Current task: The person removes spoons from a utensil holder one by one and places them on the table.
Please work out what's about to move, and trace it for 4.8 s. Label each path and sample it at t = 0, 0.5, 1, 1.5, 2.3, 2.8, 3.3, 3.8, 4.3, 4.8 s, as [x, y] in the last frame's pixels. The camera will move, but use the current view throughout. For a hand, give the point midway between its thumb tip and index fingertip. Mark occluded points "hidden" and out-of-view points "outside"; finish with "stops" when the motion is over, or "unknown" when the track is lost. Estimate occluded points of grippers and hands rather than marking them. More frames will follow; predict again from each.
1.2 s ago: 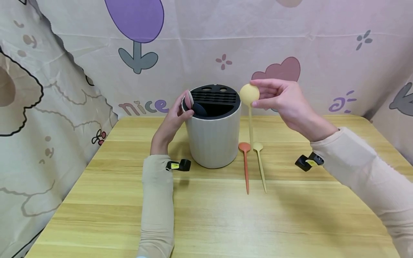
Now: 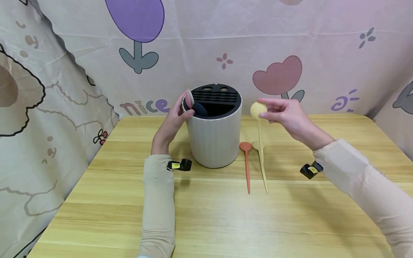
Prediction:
yellow plastic spoon: [260, 131] [263, 141] [267, 147] [274, 156] [276, 162] [274, 162] [276, 163] [277, 163] [278, 166] [278, 166]
right hand: [255, 107] [259, 118] [263, 127] [269, 135] [271, 142] [268, 144] [269, 144] [270, 143] [273, 119] [259, 102]

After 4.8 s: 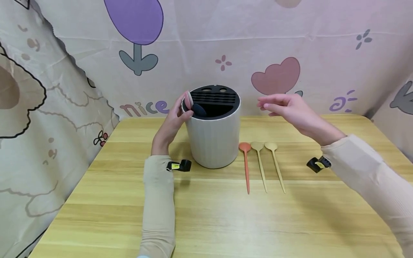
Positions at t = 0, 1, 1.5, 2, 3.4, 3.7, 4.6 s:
dark blue plastic spoon: [199, 111] [199, 111] [199, 111] [197, 110] [207, 106] [211, 100] hidden
right hand: [257, 103] [217, 93] [200, 100] [192, 108] [199, 90] [204, 80] unknown

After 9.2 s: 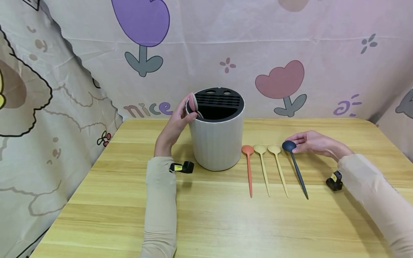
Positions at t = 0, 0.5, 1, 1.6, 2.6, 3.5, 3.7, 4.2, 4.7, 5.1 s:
right hand: [288, 147] [288, 148] [287, 148] [286, 149] [271, 131] [230, 122] [221, 115] [201, 99] [185, 103] [195, 103]

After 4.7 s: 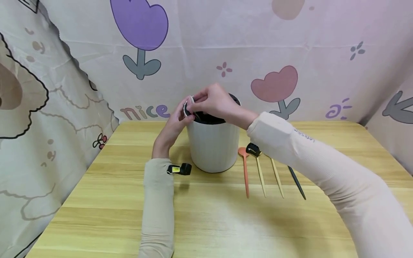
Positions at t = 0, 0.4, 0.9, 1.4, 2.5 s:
pink plastic spoon: [190, 106] [196, 107] [197, 110] [207, 110] [211, 97]
right hand: [184, 105] [193, 105] [196, 106] [204, 100] [210, 74]

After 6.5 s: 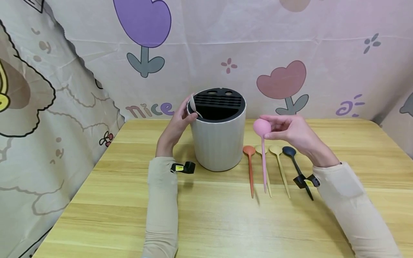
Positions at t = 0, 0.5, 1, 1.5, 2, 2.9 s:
pink plastic spoon: [263, 151] [279, 153] [288, 155] [297, 158] [307, 163] [314, 171]
right hand: [260, 127] [273, 130] [281, 134] [289, 138] [299, 144] [304, 152]

